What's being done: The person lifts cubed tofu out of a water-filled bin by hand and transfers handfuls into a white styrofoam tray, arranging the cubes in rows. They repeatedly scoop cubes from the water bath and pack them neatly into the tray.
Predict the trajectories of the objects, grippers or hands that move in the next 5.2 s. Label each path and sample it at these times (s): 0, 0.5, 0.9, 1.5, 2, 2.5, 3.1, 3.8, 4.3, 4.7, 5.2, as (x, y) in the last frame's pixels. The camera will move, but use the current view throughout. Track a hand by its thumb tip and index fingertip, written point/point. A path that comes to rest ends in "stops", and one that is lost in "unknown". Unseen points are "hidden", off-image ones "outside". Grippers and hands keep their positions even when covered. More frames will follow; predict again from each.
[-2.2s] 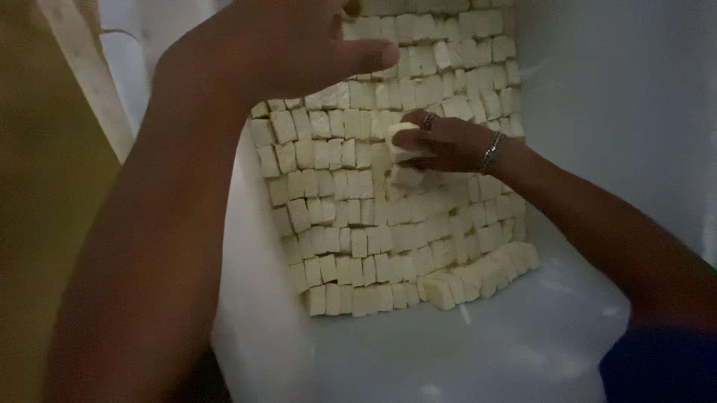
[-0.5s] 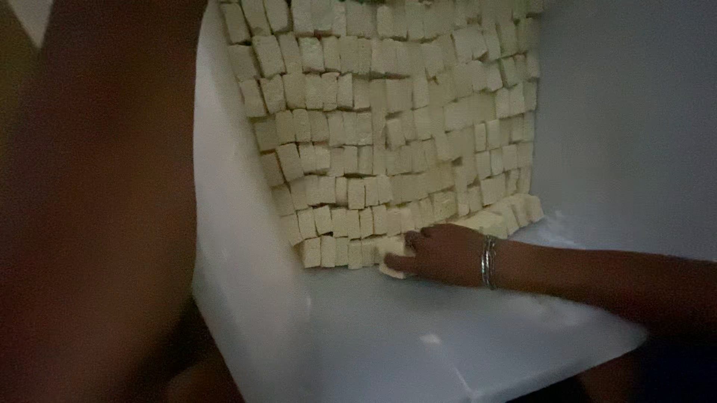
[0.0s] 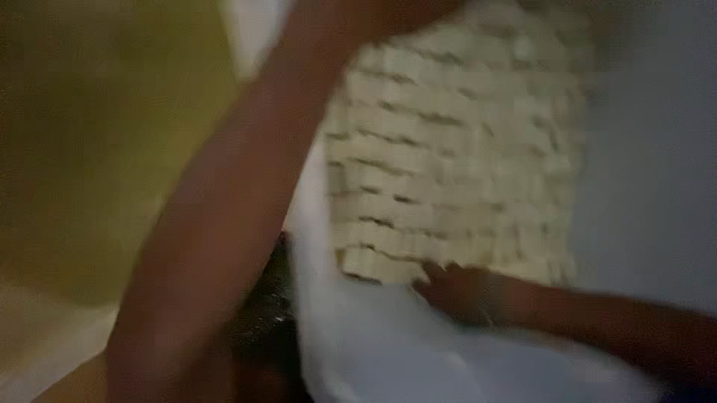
handful of tofu cubes: hidden hidden hidden hidden (147, 18) (162, 28) (179, 27) (179, 21) (164, 13) outside outside
right hand: (449, 307)/(418, 283) (232, 73)/(227, 53) (177, 21)/(191, 13) (220, 18)/(232, 15) (214, 19)/(228, 16) (208, 20)/(221, 17) (217, 21)/(229, 18) (216, 32)/(229, 31) outside outside outside

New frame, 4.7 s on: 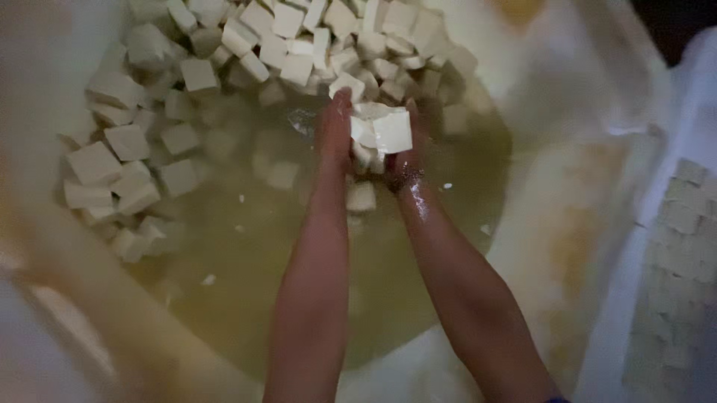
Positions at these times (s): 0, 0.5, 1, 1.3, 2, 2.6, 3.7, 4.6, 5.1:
handful of tofu cubes: (378, 131) (468, 89) outside (653, 261) (619, 235) hidden hidden hidden hidden
handful of tofu cubes: hidden hidden hidden hidden hidden hidden (379, 84) (378, 116) (377, 120)
right hand: (387, 105)/(389, 102) (475, 35)/(464, 21) outside/(686, 160) (679, 220)/(656, 212) (441, 39)/(453, 35) outside (370, 72)/(388, 65) (365, 103)/(386, 78) (383, 101)/(397, 91)

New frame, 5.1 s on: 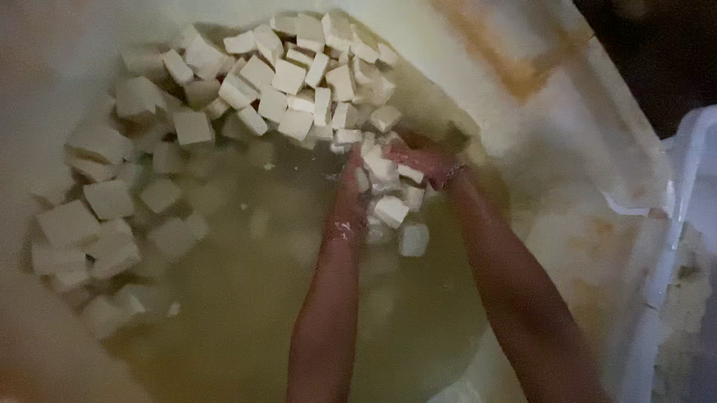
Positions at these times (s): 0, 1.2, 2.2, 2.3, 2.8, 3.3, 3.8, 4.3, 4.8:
handful of tofu cubes: (387, 174) (671, 214) outside outside hidden hidden hidden hidden hidden
left hand: (356, 137)/(366, 141) (535, 24)/(506, 17) outside (562, 81)/(533, 67) (322, 191)/(308, 196) (329, 192)/(318, 195) (341, 177)/(343, 180) (346, 188)/(356, 190) (360, 176)/(366, 179)
right hand: (387, 148)/(398, 135) (588, 66)/(548, 22) (708, 166)/(681, 143) (526, 143)/(552, 97) (378, 196)/(387, 182) (399, 195)/(395, 186) (403, 193)/(390, 189) (406, 195)/(387, 196) (406, 185)/(380, 186)

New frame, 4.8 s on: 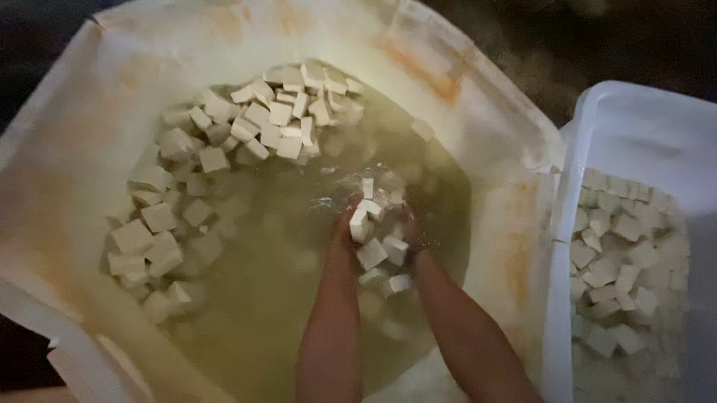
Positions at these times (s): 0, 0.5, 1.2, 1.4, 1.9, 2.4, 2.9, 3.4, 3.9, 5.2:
handful of tofu cubes: (375, 222) (399, 162) outside outside (716, 319) (658, 299) hidden hidden hidden hidden
handful of tofu cubes: hidden hidden hidden hidden hidden hidden hidden hidden (369, 269) (373, 211)
left hand: (363, 182)/(370, 187) (386, 147)/(367, 135) (654, 114)/(609, 66) (688, 193)/(649, 149) (647, 247)/(614, 234) (548, 108)/(539, 93) (315, 212)/(309, 225) (340, 234)/(334, 244) (332, 229)/(335, 238) (357, 185)/(360, 188)
right hand: (407, 187)/(384, 192) (420, 144)/(407, 141) (707, 111)/(659, 76) (712, 240)/outside (637, 252)/(631, 247) (604, 140)/(597, 100) (402, 209)/(409, 191) (388, 228)/(392, 220) (385, 225)/(385, 218) (381, 184)/(378, 176)

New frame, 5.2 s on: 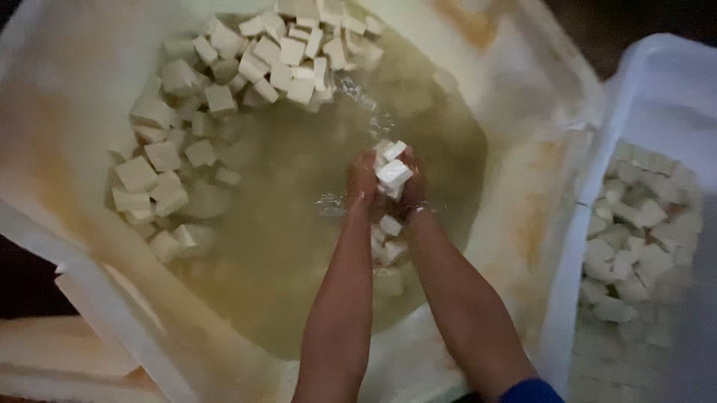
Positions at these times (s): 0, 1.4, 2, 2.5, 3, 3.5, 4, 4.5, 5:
handful of tofu cubes: (390, 170) (586, 216) (586, 216) hidden hidden hidden hidden hidden hidden
left hand: (376, 139)/(378, 143) (626, 155)/(584, 157) (285, 125)/(274, 145) (312, 135)/(289, 145) (329, 136)/(309, 145) (339, 133)/(331, 143) (353, 141)/(349, 149) (359, 143)/(357, 151) (366, 144)/(363, 151)
right hand: (402, 141)/(397, 133) (691, 180)/(642, 159) (435, 79)/(439, 105) (425, 116)/(437, 133) (409, 140)/(416, 155) (416, 136)/(421, 150) (411, 132)/(416, 145) (407, 132)/(412, 144) (392, 152)/(386, 163)

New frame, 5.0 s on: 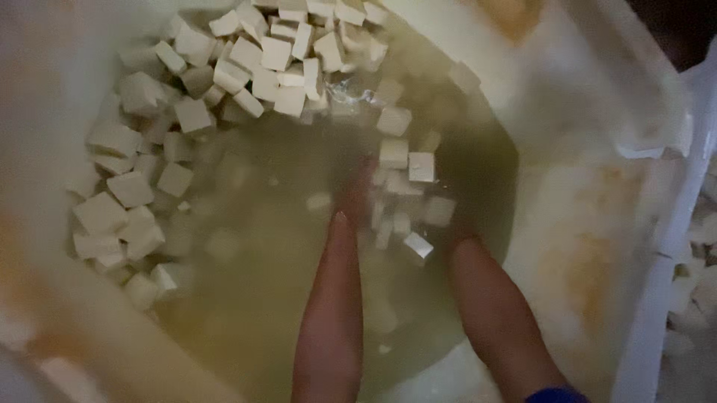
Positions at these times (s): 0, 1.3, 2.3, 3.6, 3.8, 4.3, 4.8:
handful of tofu cubes: (406, 188) (465, 136) (658, 268) hidden hidden hidden hidden
handful of tofu cubes: hidden hidden hidden hidden hidden (382, 240) (368, 229)
left hand: (379, 153)/(375, 158) (466, 35)/(429, 19) outside (354, 188)/(343, 188) (358, 186)/(352, 193) (352, 190)/(350, 201) (352, 178)/(346, 192)
right hand: (411, 159)/(402, 170) (496, 35)/(466, 42) outside (423, 190)/(428, 193) (423, 191)/(423, 194) (399, 204)/(396, 203) (370, 208)/(369, 204)

